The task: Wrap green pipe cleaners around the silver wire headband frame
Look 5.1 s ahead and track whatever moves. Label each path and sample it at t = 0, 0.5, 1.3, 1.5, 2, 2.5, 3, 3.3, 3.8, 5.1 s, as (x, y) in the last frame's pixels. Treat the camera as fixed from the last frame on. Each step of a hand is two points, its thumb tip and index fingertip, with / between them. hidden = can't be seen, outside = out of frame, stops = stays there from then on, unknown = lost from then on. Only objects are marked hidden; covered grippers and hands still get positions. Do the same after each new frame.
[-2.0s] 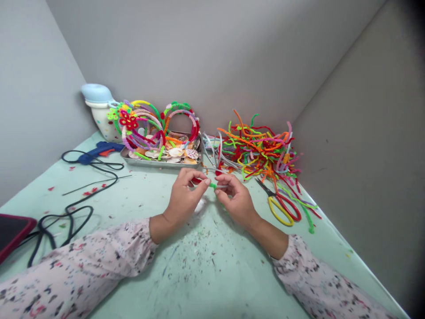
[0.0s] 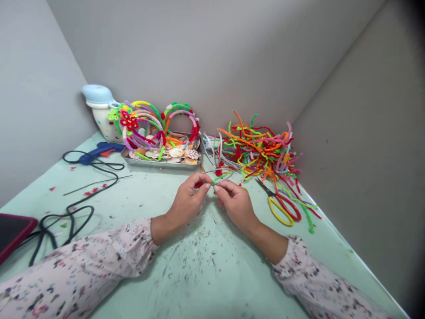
right hand: (215, 187)/(213, 191) (218, 183)/(217, 192) (219, 185)/(219, 192) (219, 185)/(219, 192) (222, 181)/(220, 190) (221, 182)/(220, 188) (222, 182)/(219, 186) (223, 181)/(220, 181) (222, 181)/(222, 189) (229, 178)/(225, 180)

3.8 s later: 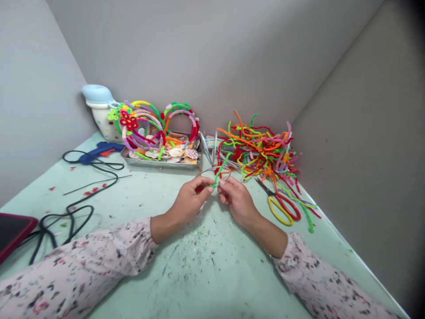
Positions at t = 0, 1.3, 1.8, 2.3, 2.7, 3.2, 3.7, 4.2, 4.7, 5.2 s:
green pipe cleaner: (220, 172) (222, 173) (226, 185) (227, 185) (227, 188) (227, 188) (225, 188) (224, 188) (216, 185) (212, 183)
left hand: (213, 189)/(215, 185) (212, 187)/(212, 185) (211, 187)/(214, 186) (210, 186)/(213, 185) (210, 184)/(211, 184) (211, 184)/(211, 184) (211, 184)/(211, 185) (210, 183)/(210, 184) (209, 181)/(207, 184) (209, 181)/(206, 184)
right hand: (221, 181)/(221, 188) (228, 178)/(225, 179) (220, 187)/(217, 184) (217, 190)/(217, 182) (218, 188)/(216, 185) (218, 187)/(218, 185) (220, 184)/(218, 194) (217, 185)/(217, 193) (221, 182)/(217, 193) (219, 184)/(216, 186)

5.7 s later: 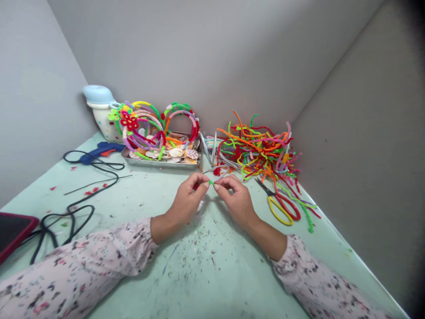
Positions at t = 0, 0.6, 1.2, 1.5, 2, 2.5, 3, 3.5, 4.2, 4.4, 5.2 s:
green pipe cleaner: (212, 183) (212, 184) (213, 184) (214, 182) (214, 183) (215, 178) (217, 175) stops
left hand: (209, 183)/(209, 183) (210, 184)/(209, 185) (212, 185)/(210, 188) (210, 183)/(208, 184) (210, 185)/(210, 186) (211, 186)/(212, 189) (213, 187)/(213, 190) (213, 189)/(212, 190) (214, 189)/(217, 188) (213, 189)/(217, 188) (212, 188)/(213, 186)
right hand: (217, 185)/(216, 187) (217, 185)/(215, 187) (217, 184)/(213, 185) (223, 182)/(223, 179) (218, 183)/(218, 192) (219, 183)/(221, 195) (220, 184)/(220, 193) (220, 185)/(219, 191) (221, 181)/(220, 188) stops

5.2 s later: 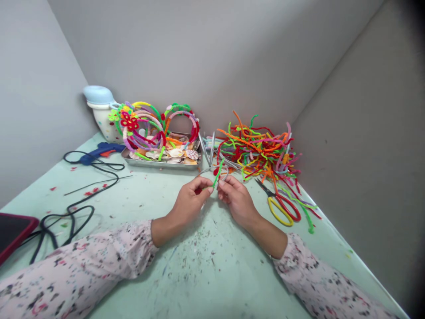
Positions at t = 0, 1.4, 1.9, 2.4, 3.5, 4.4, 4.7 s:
green pipe cleaner: (218, 175) (225, 188) (225, 190) (224, 193) (226, 197) (225, 199) (222, 197)
left hand: (213, 189)/(213, 187) (212, 188)/(215, 187) (214, 186)/(213, 190) (214, 184)/(208, 194) stops
right hand: (220, 182)/(220, 187) (217, 189)/(218, 187) (216, 191)/(217, 189) (216, 193)/(217, 191) (221, 185)/(224, 184) stops

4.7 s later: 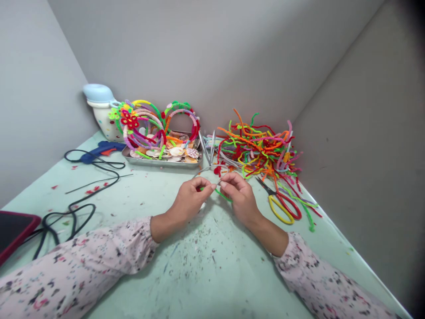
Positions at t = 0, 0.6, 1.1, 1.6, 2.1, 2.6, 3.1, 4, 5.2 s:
green pipe cleaner: (222, 195) (214, 185) (213, 185) (213, 184) (213, 182) (212, 183) (213, 182) (215, 177) (215, 177)
right hand: (222, 184)/(224, 182) (219, 185)/(223, 185) (216, 186)/(216, 191) (216, 186)/(214, 189) (217, 184)/(216, 188) (218, 183)/(218, 182) (221, 184)/(214, 190) (221, 182)/(222, 194) (219, 182)/(220, 192)

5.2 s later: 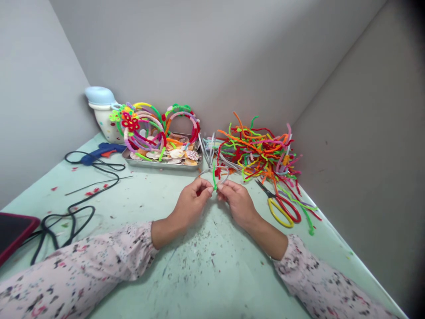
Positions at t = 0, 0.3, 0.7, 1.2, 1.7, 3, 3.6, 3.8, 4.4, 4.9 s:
green pipe cleaner: (214, 180) (214, 179) (222, 178) (223, 177) (224, 176) (213, 180) stops
left hand: (213, 188)/(213, 192) (213, 187)/(213, 190) (206, 180)/(210, 185) (211, 183)/(211, 183) (206, 181)/(209, 181) (215, 191)/(216, 185) (213, 190)/(215, 188) (214, 190)/(214, 193) (212, 189)/(213, 192) (213, 190)/(211, 190)
right hand: (219, 185)/(220, 195) (220, 184)/(220, 195) (226, 180)/(227, 188) (228, 179)/(229, 185) (228, 178)/(230, 185) (218, 186)/(219, 194) (222, 181)/(220, 191) stops

